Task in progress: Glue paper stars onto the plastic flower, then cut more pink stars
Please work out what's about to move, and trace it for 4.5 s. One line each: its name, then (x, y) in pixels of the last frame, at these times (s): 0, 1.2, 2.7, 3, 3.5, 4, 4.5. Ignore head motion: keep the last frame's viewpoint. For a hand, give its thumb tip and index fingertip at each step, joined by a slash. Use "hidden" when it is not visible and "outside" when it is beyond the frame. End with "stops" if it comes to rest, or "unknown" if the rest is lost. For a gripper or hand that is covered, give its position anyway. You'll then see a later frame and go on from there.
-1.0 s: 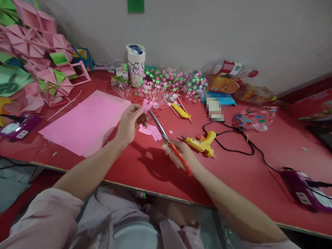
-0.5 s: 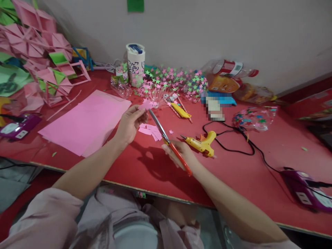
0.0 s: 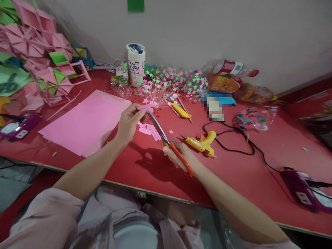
left hand: (145, 109)/(145, 112) (147, 109)/(145, 114) (147, 112)/(145, 119) (149, 115)/(147, 122) (149, 115)/(147, 121) (149, 114)/(148, 120) (149, 111)/(147, 116)

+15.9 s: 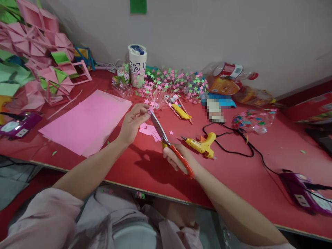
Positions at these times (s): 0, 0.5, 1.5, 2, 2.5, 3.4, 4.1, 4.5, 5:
red and yellow handled scissors: (168, 142) (168, 143) (181, 132) (187, 127) (171, 133) (170, 127) (171, 128) (170, 128) (169, 129)
small pink paper piece with star shape: (150, 110) (151, 111) (161, 127) hidden hidden hidden hidden hidden hidden
left hand: (149, 114)/(148, 117) (149, 115)/(148, 119) (160, 130)/(157, 130) (165, 138)/(160, 140) (163, 139)/(161, 139) (140, 135)/(136, 137) (138, 125)/(140, 119) (141, 125)/(140, 121) (148, 132)/(150, 129)
right hand: (160, 146)/(166, 157) (160, 145)/(167, 157) (168, 137)/(174, 144) (177, 132)/(179, 137) (167, 137)/(170, 141) (175, 136)/(177, 132) (173, 135)/(175, 133) (172, 136)/(174, 133) (170, 136)/(173, 133)

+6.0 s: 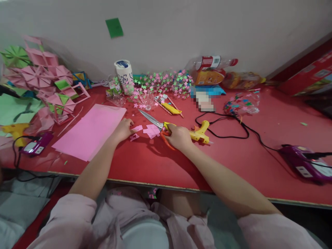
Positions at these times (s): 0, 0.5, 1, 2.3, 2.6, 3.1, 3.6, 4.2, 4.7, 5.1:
red and yellow handled scissors: (162, 127) (162, 128) (165, 127) (160, 133) stops
pink paper strip: (137, 129) (136, 129) hidden (133, 113) stops
left hand: (136, 129)/(134, 125) (135, 130)/(133, 129) (144, 126)/(145, 126) (137, 113)/(136, 115) (137, 115)/(138, 115) stops
right hand: (164, 132)/(167, 131) (163, 134)/(167, 132) (158, 130)/(165, 137) (153, 140)/(166, 143) (153, 141)/(165, 144) stops

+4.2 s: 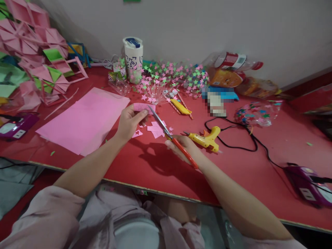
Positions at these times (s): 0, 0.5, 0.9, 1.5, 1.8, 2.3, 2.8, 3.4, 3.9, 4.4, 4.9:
left hand: (147, 109)/(149, 111) (147, 110)/(148, 111) (146, 110)/(148, 111) (144, 106)/(146, 113) (145, 108)/(149, 113) (148, 111)/(148, 120) (148, 112)/(145, 121) (149, 111)/(149, 122) (150, 111)/(149, 122) (151, 112)/(148, 119) (145, 105)/(142, 112)

